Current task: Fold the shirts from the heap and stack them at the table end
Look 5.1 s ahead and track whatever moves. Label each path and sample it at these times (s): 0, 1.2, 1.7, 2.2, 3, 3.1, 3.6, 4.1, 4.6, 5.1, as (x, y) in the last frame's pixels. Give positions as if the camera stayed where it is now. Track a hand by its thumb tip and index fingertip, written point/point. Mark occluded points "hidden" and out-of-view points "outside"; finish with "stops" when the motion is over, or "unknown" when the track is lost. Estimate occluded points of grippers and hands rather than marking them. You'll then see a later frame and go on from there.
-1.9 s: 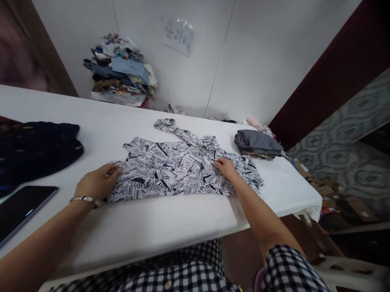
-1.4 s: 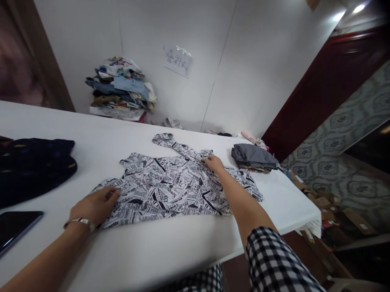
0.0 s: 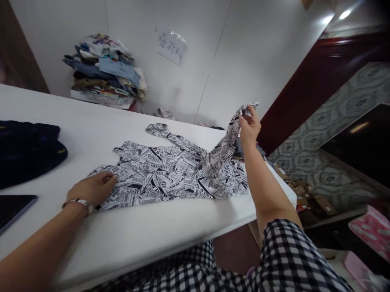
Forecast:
black and white newspaper-print shirt: (174, 173) (177, 171) (177, 171) (177, 176) (184, 173) (183, 177) (183, 183) (181, 183) (177, 185) (178, 186)
left hand: (117, 175)/(113, 179) (154, 133)/(147, 134) (129, 142)/(116, 142) (109, 169)/(99, 165) (99, 194)/(120, 193) (95, 202)/(116, 202) (104, 219)/(119, 200) (116, 166)/(125, 163) (138, 152)/(138, 146) (142, 158)/(135, 149)
right hand: (241, 116)/(248, 103) (219, 173)/(215, 169) (227, 184)/(222, 183) (221, 197)/(217, 193) (234, 194)/(224, 192) (236, 195)/(226, 194) (237, 201)/(227, 196) (203, 199)/(200, 187) (203, 199)/(200, 188) (203, 167)/(199, 162)

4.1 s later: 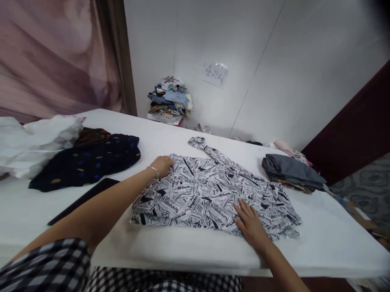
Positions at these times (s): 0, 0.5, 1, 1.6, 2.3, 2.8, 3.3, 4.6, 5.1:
black and white newspaper-print shirt: (213, 195) (209, 195) (210, 197) (206, 197) (209, 198) (203, 196) (210, 193) (215, 202) (216, 202)
left hand: (166, 168)/(172, 167) (182, 159)/(182, 154) (183, 164)/(179, 156) (183, 164)/(179, 157) (183, 164)/(179, 157) (184, 164)/(179, 157) (189, 157)/(185, 150) unknown
right hand: (234, 218)/(232, 204) (235, 219)/(232, 205) (237, 182)/(233, 176) (209, 152)/(209, 153) (207, 153)/(210, 152) unknown

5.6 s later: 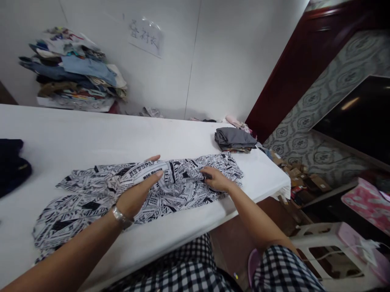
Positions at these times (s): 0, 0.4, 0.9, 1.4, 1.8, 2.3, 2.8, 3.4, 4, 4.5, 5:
left hand: (163, 171)/(159, 159) (137, 179)/(142, 181) (133, 169)/(127, 160) (107, 160)/(98, 163) (116, 171)/(112, 168) (117, 195)/(124, 188) (117, 183)/(119, 185) (138, 180)/(129, 180) unknown
right hand: (207, 181)/(200, 174) (212, 163)/(211, 165) (212, 167)/(210, 164) (214, 164)/(212, 164) (211, 156)/(212, 160) (207, 176)/(196, 170) (203, 163)/(204, 166) (201, 155)/(205, 158) (200, 155)/(201, 158) (202, 151)/(202, 153) (207, 160)/(205, 162)

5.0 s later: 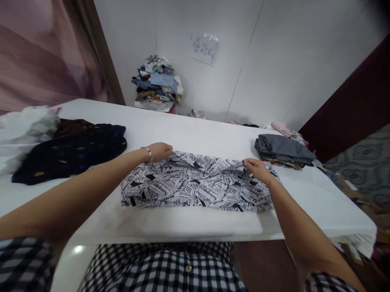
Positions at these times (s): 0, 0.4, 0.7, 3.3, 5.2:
left hand: (173, 153)/(168, 157) (169, 170)/(165, 175) unknown
right hand: (243, 164)/(241, 165) (245, 180)/(240, 180) (244, 193)/(233, 180) (277, 178)/(277, 181) (252, 167)/(253, 169)

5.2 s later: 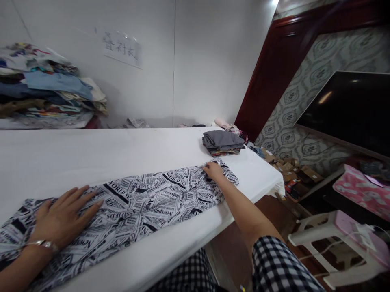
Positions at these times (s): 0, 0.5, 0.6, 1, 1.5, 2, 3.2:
black and white newspaper-print shirt: (146, 207) (140, 207) (140, 207) (139, 206) (139, 206) (173, 199) (188, 195)
right hand: (204, 167)/(206, 168) (200, 167)/(198, 166) (201, 165)/(200, 167) (194, 167)/(195, 162) (187, 182)/(188, 172) (140, 209)/(142, 193) (162, 177)/(163, 169)

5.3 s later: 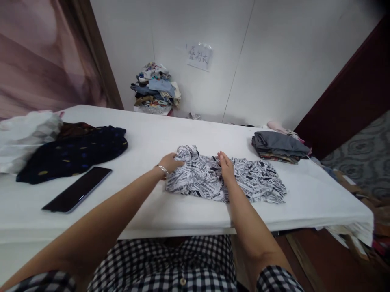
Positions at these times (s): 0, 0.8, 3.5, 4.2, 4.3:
black and white newspaper-print shirt: (222, 178) (206, 176) (183, 171) stops
left hand: (182, 163)/(177, 157) (199, 157)/(198, 155) (161, 163)/(154, 152) stops
right hand: (221, 155)/(218, 152) (211, 161)/(211, 156) (207, 183)/(208, 173) (180, 171)/(183, 161) (176, 165)/(180, 154)

